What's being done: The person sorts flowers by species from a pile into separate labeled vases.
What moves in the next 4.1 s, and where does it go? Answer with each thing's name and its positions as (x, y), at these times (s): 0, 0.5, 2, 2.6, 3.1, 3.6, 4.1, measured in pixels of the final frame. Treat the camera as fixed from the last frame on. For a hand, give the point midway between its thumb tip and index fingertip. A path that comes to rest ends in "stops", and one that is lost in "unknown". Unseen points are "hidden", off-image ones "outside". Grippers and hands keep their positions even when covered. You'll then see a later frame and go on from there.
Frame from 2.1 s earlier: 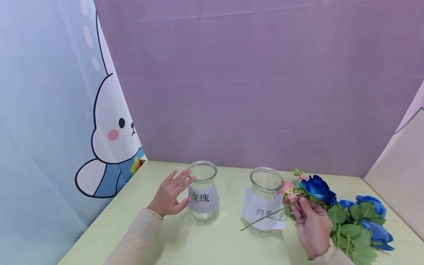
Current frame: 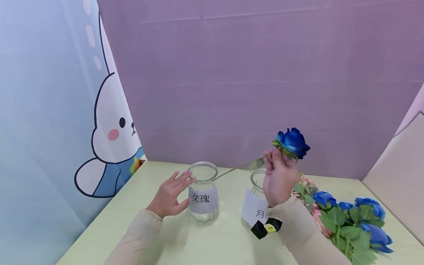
dark blue rose with short stem: (286, 148) (272, 142) (227, 156) (217, 166) stops
right hand: (275, 148) (261, 144) (218, 162) (213, 175) (232, 204) (276, 215) (324, 202)

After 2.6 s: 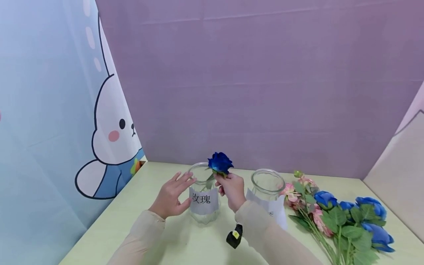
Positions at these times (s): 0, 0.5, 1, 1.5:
right hand: (214, 176) (233, 204) (277, 216) (325, 202)

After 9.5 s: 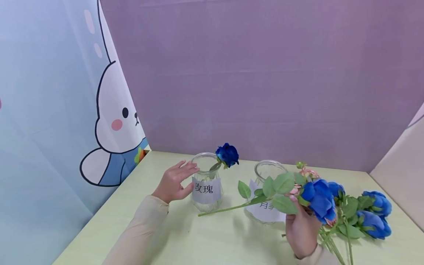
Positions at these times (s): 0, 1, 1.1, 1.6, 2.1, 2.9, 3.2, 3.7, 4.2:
large blue rose with leafy stem: hidden (323, 172) (322, 169) (305, 156) (282, 153) (249, 146) (243, 148) (233, 154) (229, 154)

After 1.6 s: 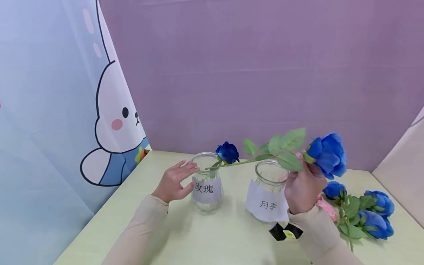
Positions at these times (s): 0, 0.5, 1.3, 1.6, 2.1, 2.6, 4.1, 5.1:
large blue rose with leafy stem: (306, 156) (283, 152) (249, 146) (243, 148) (233, 154) (229, 154) stops
right hand: (300, 152) (279, 151) (240, 149) (236, 154) (228, 156) (224, 169) (272, 216) (300, 202)

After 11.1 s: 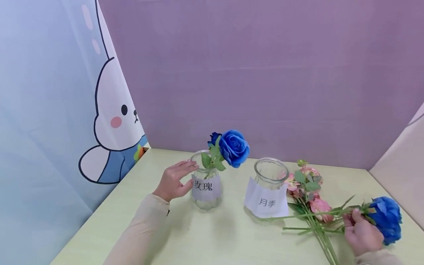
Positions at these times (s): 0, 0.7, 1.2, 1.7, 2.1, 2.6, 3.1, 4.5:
blue rose with long stem: hidden hidden (319, 201) (301, 195) (304, 189) (318, 176) hidden (325, 157)

